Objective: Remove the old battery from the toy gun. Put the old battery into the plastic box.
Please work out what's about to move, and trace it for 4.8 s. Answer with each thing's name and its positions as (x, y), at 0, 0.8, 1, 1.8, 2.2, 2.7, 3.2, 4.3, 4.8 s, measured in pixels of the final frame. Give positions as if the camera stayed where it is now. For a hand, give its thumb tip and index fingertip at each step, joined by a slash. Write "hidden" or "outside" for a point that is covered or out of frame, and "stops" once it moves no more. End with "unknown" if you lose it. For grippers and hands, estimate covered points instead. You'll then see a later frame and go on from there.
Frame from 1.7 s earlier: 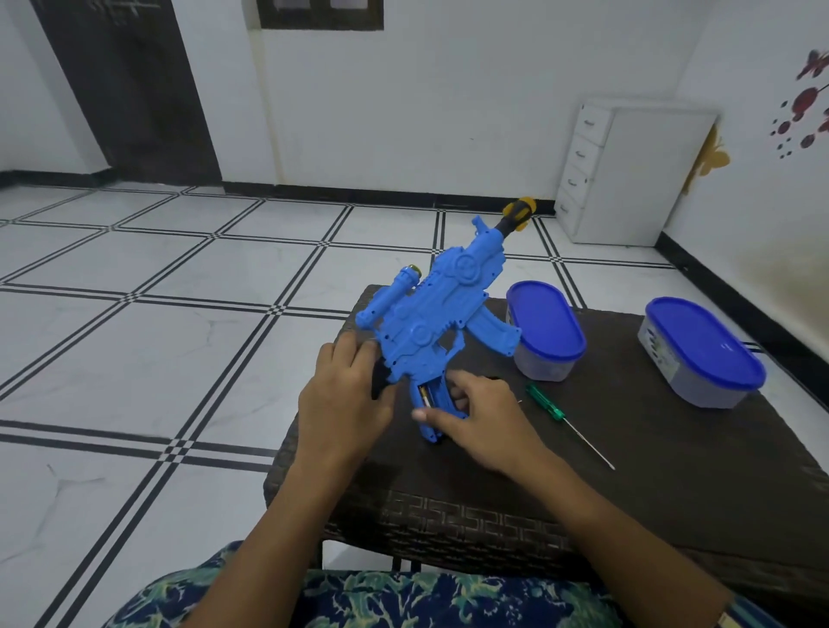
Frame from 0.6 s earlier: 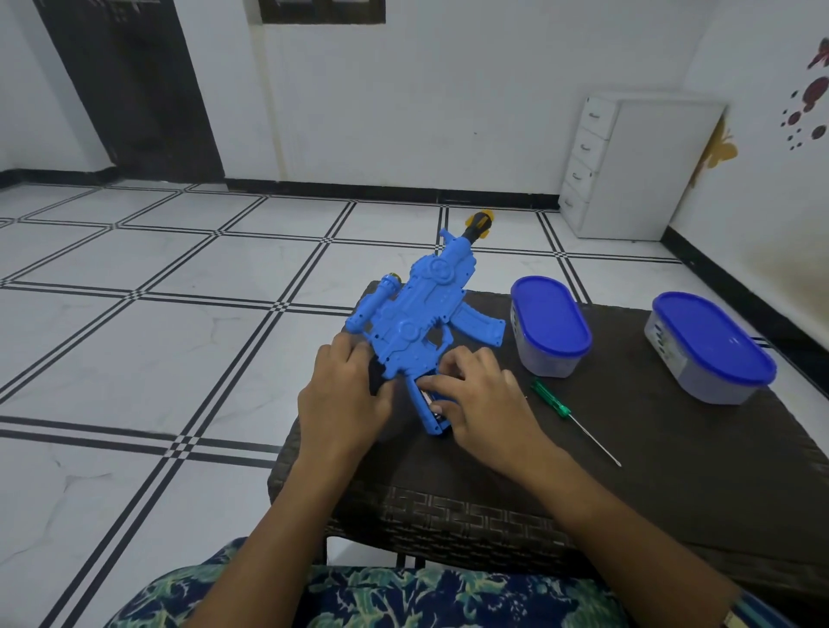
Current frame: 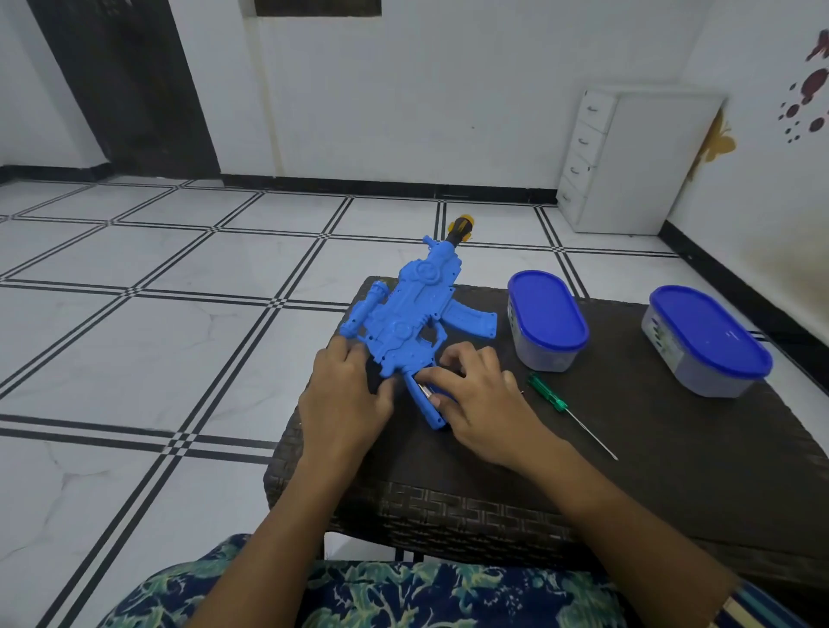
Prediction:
blue toy gun: (409, 315) (414, 326) (406, 332) (407, 342) (406, 355) stops
copper and black battery: (427, 392) (444, 392) (454, 383) (511, 397) (516, 398) (523, 395) (529, 391) stops
clear plastic box with label: (698, 363) (698, 363) (698, 363) (698, 363) (698, 363) (698, 363) (698, 363) (676, 381) (654, 389)
blue oval lid: (710, 330) (710, 330) (710, 330) (710, 330) (710, 330) (710, 330) (710, 330) (676, 353) (652, 358)
left hand: (394, 376)/(366, 354) (406, 383)/(379, 382) (402, 387)/(375, 387) (445, 393)/(435, 355) (504, 398)/(501, 404) (528, 390)/(532, 396) (626, 405)/(633, 381) (626, 400)/(639, 378) (658, 408)/(656, 388)
right hand: (432, 393)/(419, 373) (433, 393)/(440, 382) (449, 386)/(446, 366) (511, 404)/(519, 397) (510, 403)/(512, 398) (596, 390)/(603, 371) (690, 392)/(781, 359) (649, 404)/(711, 380) (631, 420)/(684, 389)

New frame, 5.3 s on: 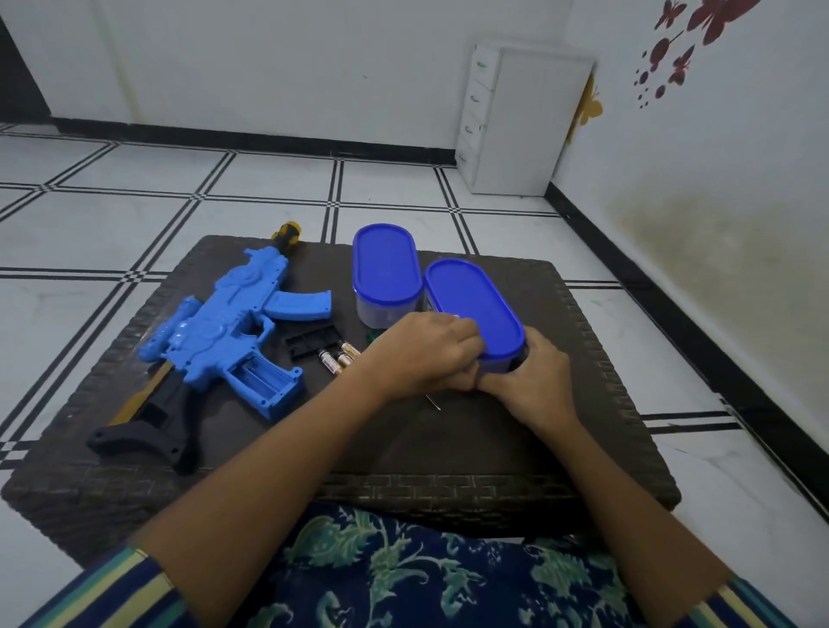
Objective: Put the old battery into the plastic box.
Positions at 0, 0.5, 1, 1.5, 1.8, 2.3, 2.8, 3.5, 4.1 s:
copper and black battery: (330, 363) (330, 363) (330, 363) (330, 363) (330, 363) (330, 363) (323, 363) (328, 380) (336, 379)
clear plastic box with label: (471, 337) (473, 332) (469, 322) (465, 320) (467, 321) (459, 319) stops
blue oval lid: (474, 306) (476, 302) (423, 231) (368, 254) (374, 261) stops
left hand: (466, 351)/(462, 349) (472, 337)/(476, 351) (393, 246)/(390, 253) (322, 259)/(310, 266) (322, 277)/(315, 278) (330, 313)/(322, 325) (321, 373)/(333, 355) (325, 373)/(344, 358) (334, 370)/(348, 359)
right hand: (465, 372)/(492, 339) (460, 370)/(498, 337) (452, 373)/(496, 340) (446, 369)/(504, 300) (449, 368)/(506, 301) (419, 327)/(473, 280) (333, 351)/(337, 331) (347, 374)/(360, 357) (356, 364)/(356, 347)

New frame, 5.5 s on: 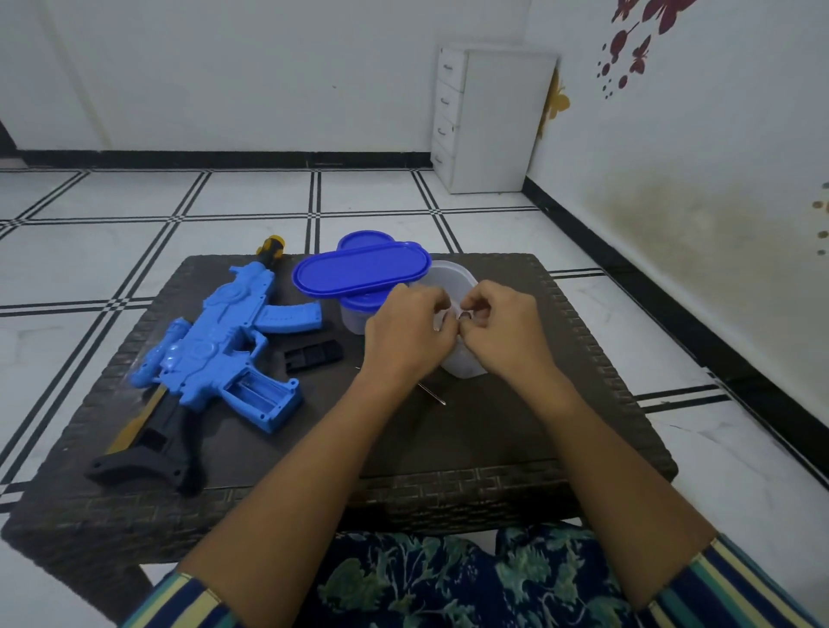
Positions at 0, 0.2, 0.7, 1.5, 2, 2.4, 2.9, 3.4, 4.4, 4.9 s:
clear plastic box with label: (455, 311) (455, 311) (455, 311) (461, 334) (461, 340) (462, 342) (465, 343) (475, 362) (481, 385) (486, 383)
blue oval lid: (361, 268) (362, 266) (361, 269) (457, 287) (458, 299) (458, 303) (464, 306) (476, 325) (484, 348) (487, 350)
left hand: (453, 305)/(447, 300) (403, 286)/(395, 260) (319, 295)/(333, 272) (450, 298)/(437, 341) (455, 307)/(448, 348) (458, 321)/(449, 350) (457, 321)/(448, 356) (424, 290)/(424, 325) (448, 292)/(450, 313) (443, 293)/(452, 309)
right hand: (462, 311)/(465, 310) (466, 315)/(462, 305) (466, 307)/(463, 295) (496, 284)/(493, 310) (492, 295)/(494, 322) (485, 307)/(491, 324) (487, 314)/(498, 329) (505, 286)/(502, 311) (490, 295)/(494, 309) (495, 295)/(503, 315)

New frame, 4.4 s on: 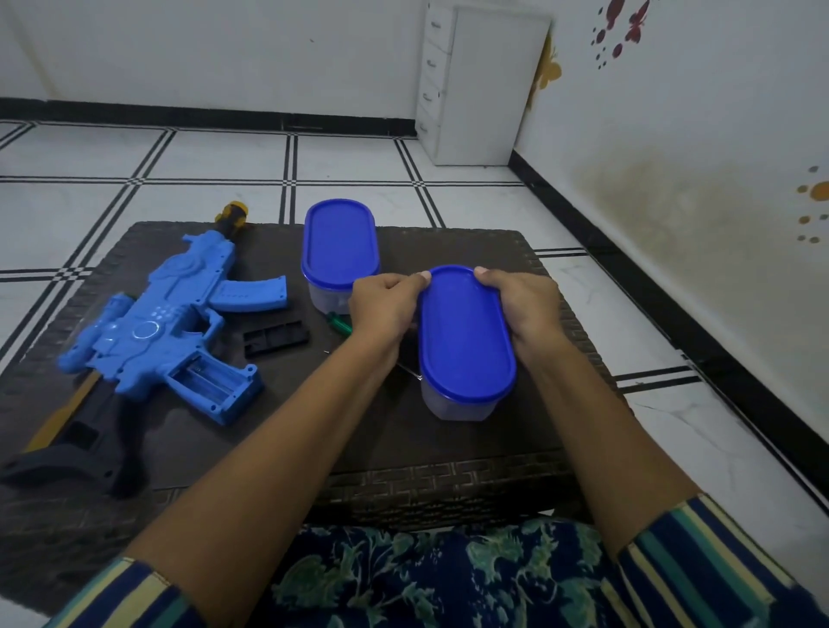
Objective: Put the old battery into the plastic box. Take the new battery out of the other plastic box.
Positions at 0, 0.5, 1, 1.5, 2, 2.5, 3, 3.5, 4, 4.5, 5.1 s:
clear plastic box with label: (461, 372) (466, 369) (458, 364) (464, 333) (489, 304) (502, 294) (502, 304) stops
blue oval lid: (465, 331) (469, 334) (461, 320) (464, 298) (493, 272) (508, 270) stops
clear plastic box: (341, 280) (341, 280) (341, 280) (339, 272) (346, 270) (381, 289) (382, 293) (386, 302) (379, 304) (381, 302) (390, 293)
blue oval lid: (341, 243) (341, 243) (341, 243) (339, 241) (345, 239) (380, 260) (380, 259) (385, 271) (374, 272) (375, 268) (369, 219)
left hand: (428, 270)/(429, 294) (422, 271)/(432, 288) (390, 310)/(400, 299) (377, 286)/(367, 259) (380, 281)/(374, 263) (417, 305)/(393, 290) (393, 307)/(392, 299) (377, 329)/(364, 322) (379, 325)/(369, 311) (389, 325)/(377, 311) (349, 229)/(332, 229)
right hand: (473, 274)/(477, 290) (479, 274)/(487, 296) (419, 369)/(468, 321) (416, 338)/(454, 281) (456, 302)/(476, 265) (462, 308)/(476, 260) (369, 354)/(401, 297) (371, 337)/(396, 290) (366, 330)/(396, 285) (371, 325)/(392, 283) (368, 353)/(405, 299)

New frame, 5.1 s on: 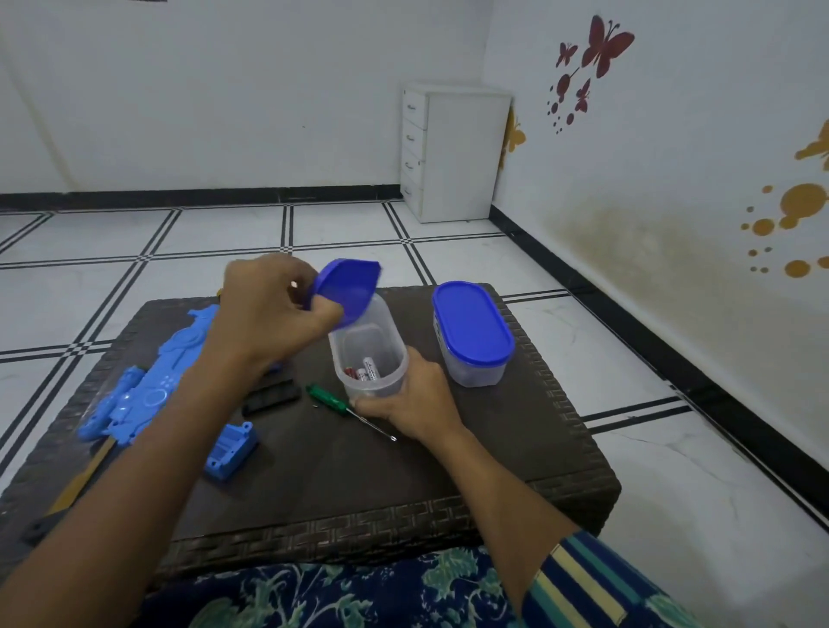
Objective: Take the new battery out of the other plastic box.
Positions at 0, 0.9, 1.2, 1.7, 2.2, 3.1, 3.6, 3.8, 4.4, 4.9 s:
clear plastic box: (368, 350) (349, 352) stops
blue oval lid: (345, 290) (227, 331) (243, 323) stops
white battery: (370, 369) (370, 369) (366, 363) (360, 354) (318, 362) (212, 381) (223, 399) (213, 433) (203, 435) (202, 436)
left hand: (325, 301)/(312, 302) (163, 341)/(160, 346) (179, 342)/(157, 331) (219, 346)/(214, 319) (163, 439)/(173, 422) (217, 404)/(204, 388) (145, 397)/(157, 395) (152, 401)/(166, 397) (172, 412)/(180, 407) (171, 412)/(175, 409)
right hand: (350, 404)/(383, 353) (372, 354)/(365, 338) (364, 366)/(357, 352) (358, 353)/(353, 350) (352, 348)/(349, 352) (212, 372)/(208, 364) (242, 409)/(220, 397) (222, 428)/(218, 418) (220, 437)/(219, 434) (217, 449)/(222, 434)

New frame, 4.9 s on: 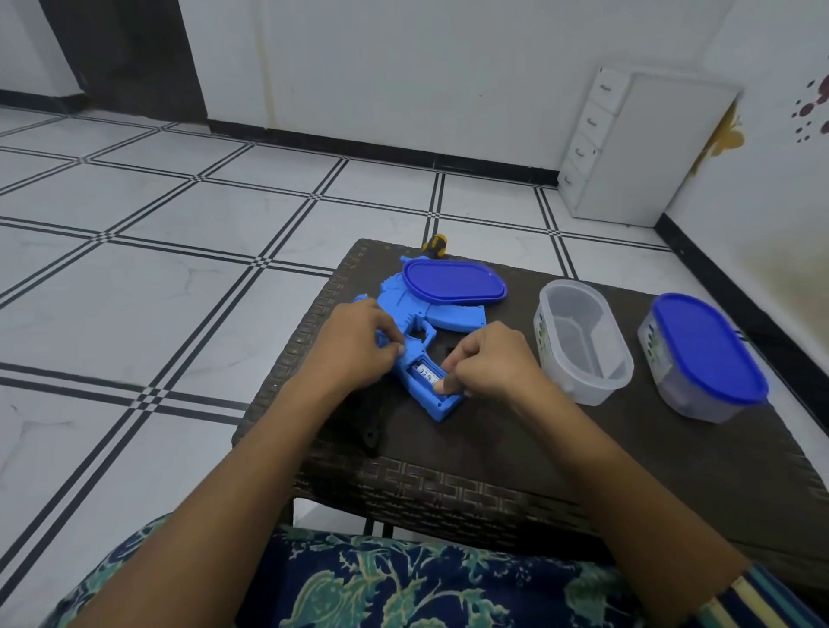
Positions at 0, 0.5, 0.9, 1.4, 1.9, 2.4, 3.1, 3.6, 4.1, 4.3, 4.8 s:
red battery: hidden hidden hidden (549, 294) (487, 341) (430, 384) (422, 380) (418, 376) (426, 385) stops
right hand: (435, 392)/(443, 380) (579, 362)/(553, 339) (569, 359)/(542, 350) (555, 278)/(564, 263) (413, 374)/(413, 372) (449, 395)/(437, 367) (429, 391)/(434, 357) (423, 387)/(436, 367) (498, 316)/(496, 313) (565, 334)/(569, 328) (574, 308)/(573, 294)

